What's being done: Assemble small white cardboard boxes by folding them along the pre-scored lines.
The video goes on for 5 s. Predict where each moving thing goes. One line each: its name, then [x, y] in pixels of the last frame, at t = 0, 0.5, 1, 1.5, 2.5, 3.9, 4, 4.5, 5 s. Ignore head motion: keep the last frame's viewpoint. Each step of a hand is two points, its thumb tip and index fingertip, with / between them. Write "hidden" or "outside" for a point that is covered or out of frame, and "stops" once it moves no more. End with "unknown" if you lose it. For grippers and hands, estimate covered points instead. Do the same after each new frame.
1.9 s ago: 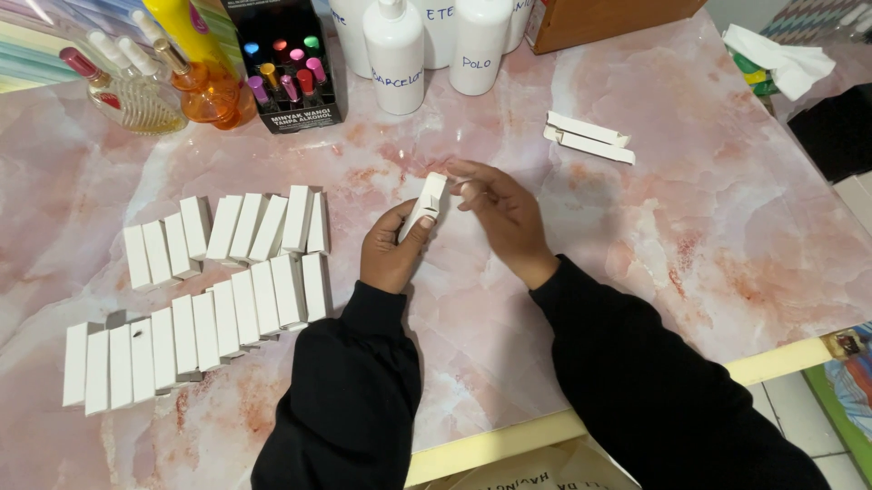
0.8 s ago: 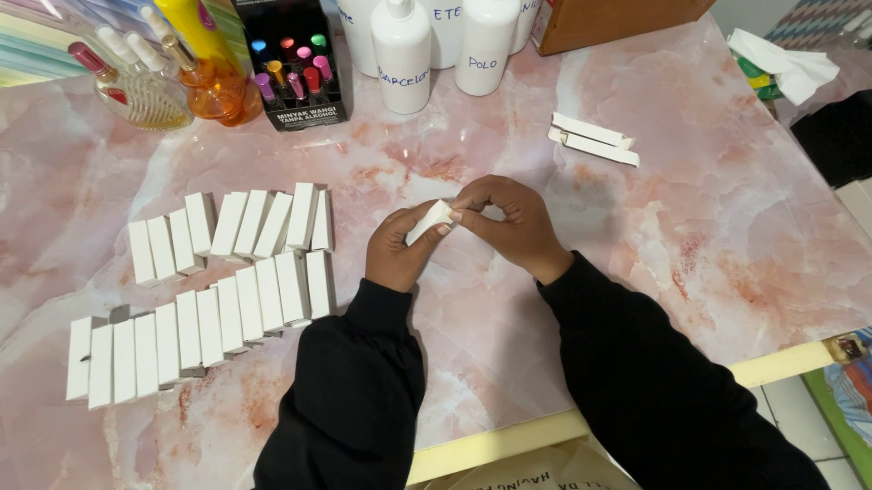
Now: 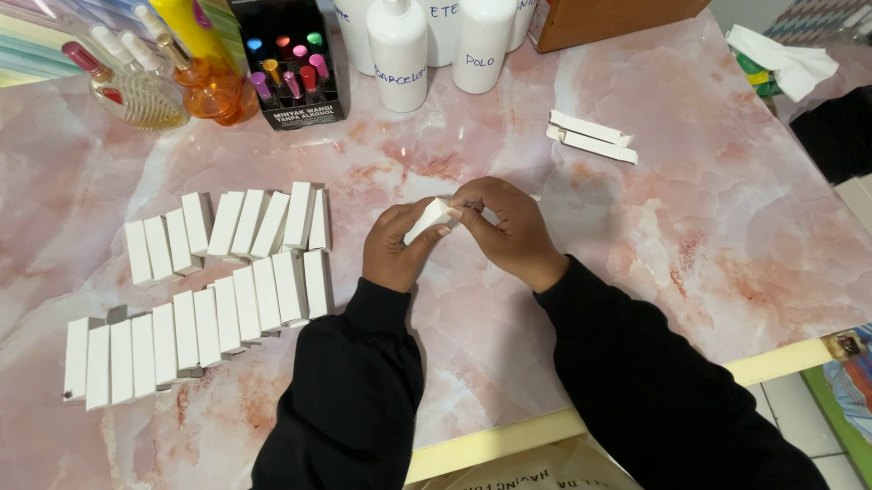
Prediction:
small white cardboard box: [431, 219] [425, 219] [421, 218] [437, 196] [438, 213] [421, 210] [423, 206] [425, 212] [432, 218]
left hand: [448, 224]/[433, 196] [444, 219]/[434, 197] [440, 218]/[429, 194] [439, 212]/[378, 167] [435, 214]/[399, 180] [435, 222]/[406, 180] [438, 223]/[411, 185] [445, 231]/[426, 191] [443, 229]/[434, 197]
right hand: [455, 205]/[451, 206] [452, 217]/[447, 210] [447, 225]/[442, 217] [469, 187]/[470, 175] [435, 235]/[426, 203] [440, 218]/[437, 208] [450, 212]/[448, 201] [446, 219]/[451, 197] [455, 216]/[453, 200]

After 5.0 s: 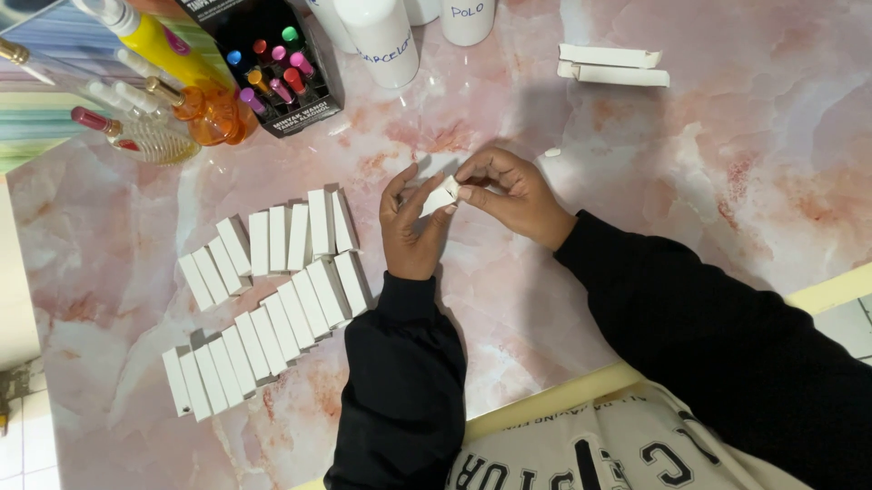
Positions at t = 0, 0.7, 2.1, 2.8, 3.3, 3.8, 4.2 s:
small white cardboard box: [439, 196] [449, 204] [445, 211] [437, 204] [439, 198] [432, 172] [437, 182]
left hand: [454, 203]/[437, 172] [453, 212]/[448, 185] [464, 215]/[451, 196] [453, 209]/[437, 190] [448, 201]/[435, 186] [406, 199]/[390, 176] [433, 205]/[402, 184]
right hand: [462, 190]/[457, 173] [467, 195]/[458, 181] [461, 204]/[457, 183] [452, 188]/[450, 182] [453, 185]/[445, 176] [463, 168]/[452, 145] [462, 163]/[454, 148]

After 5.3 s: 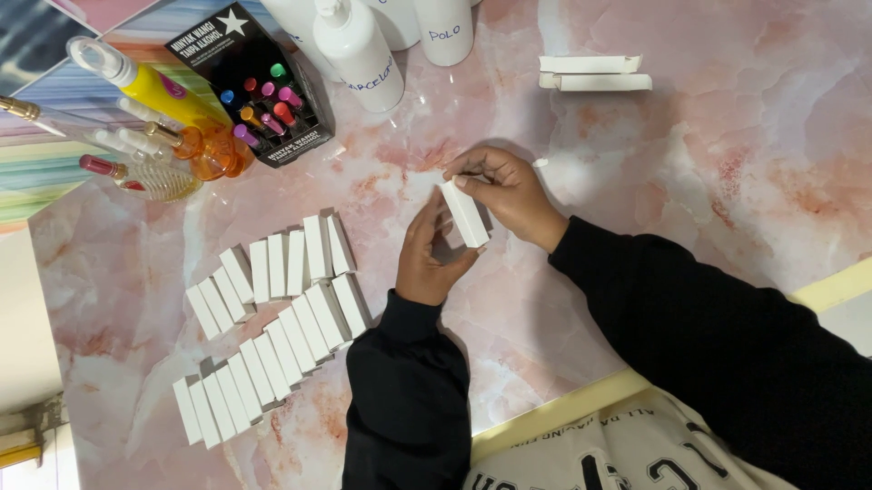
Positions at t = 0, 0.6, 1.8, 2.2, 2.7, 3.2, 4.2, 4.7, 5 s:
small white cardboard box: [465, 212] [460, 206] [460, 215] [454, 210] [453, 213] [451, 201] [418, 203] [430, 224] [432, 238]
left hand: [485, 248]/[437, 186] [477, 241]/[445, 191] [484, 250]/[462, 202] [479, 250]/[436, 192] [479, 246]/[452, 194] [449, 232]/[440, 202] [401, 213]/[393, 195] [432, 221]/[420, 203] [432, 217]/[415, 203]
right hand: [454, 180]/[447, 166] [458, 174]/[452, 160] [454, 171]/[448, 169] [451, 175]/[445, 164] [457, 174]/[445, 166] [456, 165]/[447, 154] [441, 213]/[433, 166] [443, 204]/[445, 196] [437, 198]/[438, 189]

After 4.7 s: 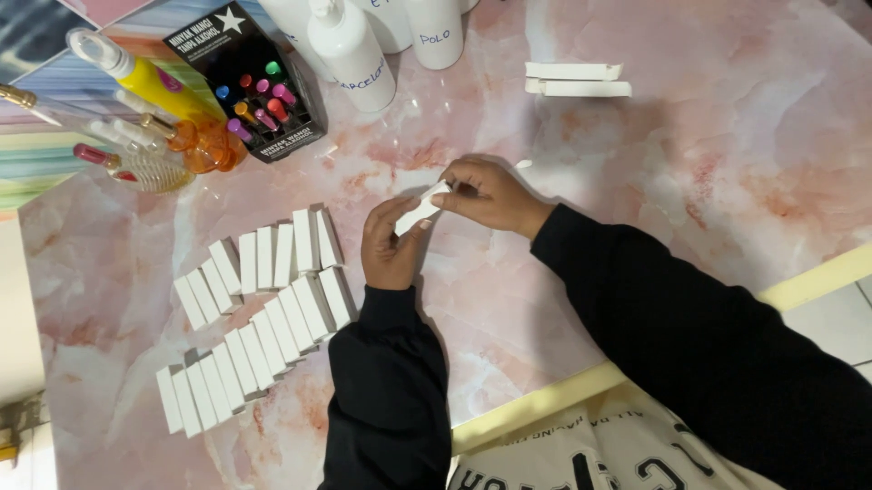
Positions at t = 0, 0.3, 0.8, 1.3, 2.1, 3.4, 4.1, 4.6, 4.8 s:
small white cardboard box: [422, 208] [419, 212] [421, 207] [398, 255] [365, 273] [352, 255] stops
flat white cardboard box blank: [580, 88] [580, 88] [580, 88] [580, 88] [580, 88] [617, 69] [574, 106] [508, 164] [457, 142]
left hand: [426, 217]/[414, 200] [426, 213]/[410, 199] [426, 223]/[407, 203] [425, 282]/[419, 257] [384, 291]/[376, 284] [604, 116]/[604, 66] [569, 128]/[575, 114] [486, 166]/[491, 151] [448, 158]/[444, 142]
right hand: [436, 200]/[439, 193] [431, 195]/[432, 186] [436, 185]/[432, 167] [398, 239]/[388, 231] [358, 261]/[345, 249] [620, 88]/[621, 53] [603, 121]/[597, 106] [518, 150]/[524, 154] [472, 139]/[482, 96]

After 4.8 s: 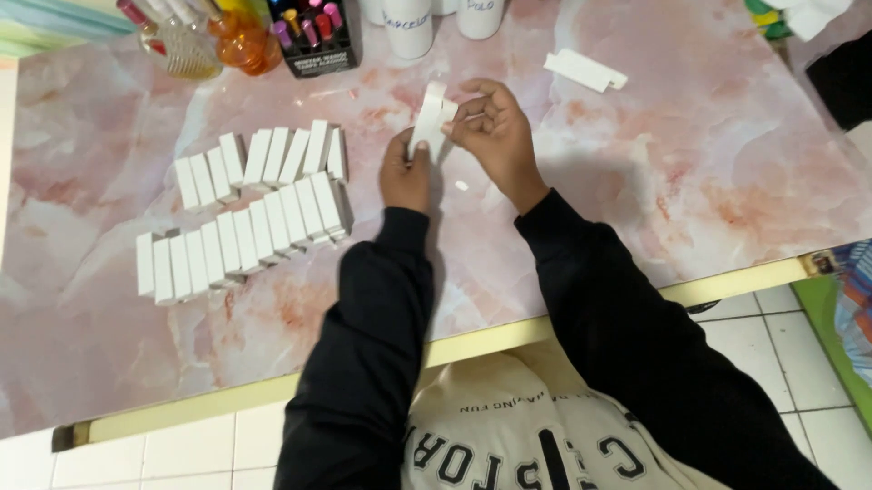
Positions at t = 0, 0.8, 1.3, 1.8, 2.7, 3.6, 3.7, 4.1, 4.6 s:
flat white cardboard box blank: [431, 122] [400, 161] [406, 171] [414, 156] [436, 156] [443, 124] [437, 128] [419, 149] [433, 136]
left hand: [420, 145]/[420, 130] [458, 165]/[409, 118] [430, 159]/[437, 133] [431, 158]/[422, 131] [446, 163]/[433, 144] [390, 145]/[382, 131] [388, 145]/[381, 132] [400, 151]/[386, 138] [396, 151]/[386, 136]
right hand: [444, 127]/[460, 91] [422, 143]/[432, 142] [430, 159]/[439, 117] [436, 146]/[428, 130] [436, 144]/[441, 139] [458, 117]/[469, 104] [456, 125]/[467, 113] [428, 146]/[440, 138] [455, 117]/[463, 109]

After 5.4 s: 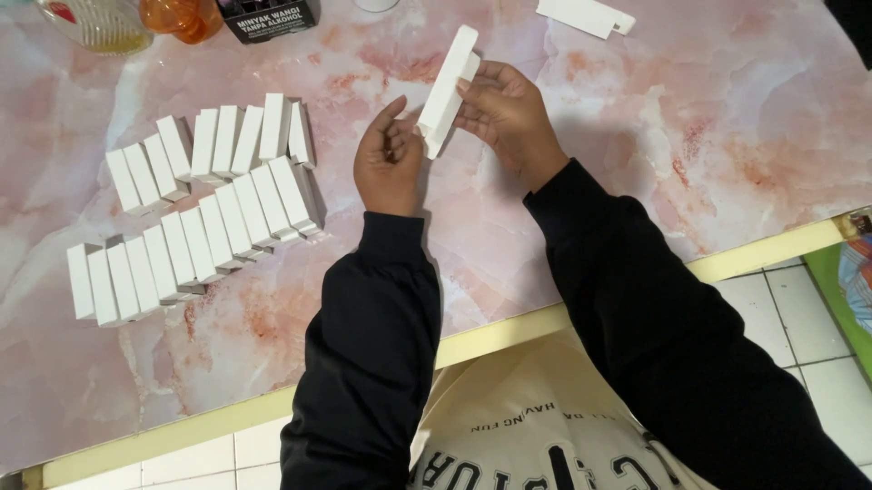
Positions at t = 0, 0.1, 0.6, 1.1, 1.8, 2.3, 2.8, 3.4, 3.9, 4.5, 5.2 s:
flat white cardboard box blank: [448, 91] [448, 85] [453, 94] [415, 116] [413, 124] [411, 136] [409, 114] [415, 113] [411, 118] [415, 121] [422, 122]
left hand: [417, 131]/[403, 100] [425, 134]/[413, 101] [439, 140]/[424, 102] [394, 119]/[382, 112] [412, 128]/[396, 102] [408, 123]/[395, 122] [404, 122]/[394, 112] [405, 119]/[401, 104] [396, 123]/[400, 107] [410, 127]/[388, 105] [411, 125]/[395, 107]
right hand: [457, 84]/[465, 71] [455, 83]/[446, 76] [445, 102]/[442, 110] [435, 122]/[438, 110] [431, 127]/[433, 126] [424, 144]/[431, 141] [421, 143]/[429, 119] [435, 133]/[433, 99] [437, 127]/[437, 122] [428, 144]/[427, 118] [443, 116]/[446, 108]

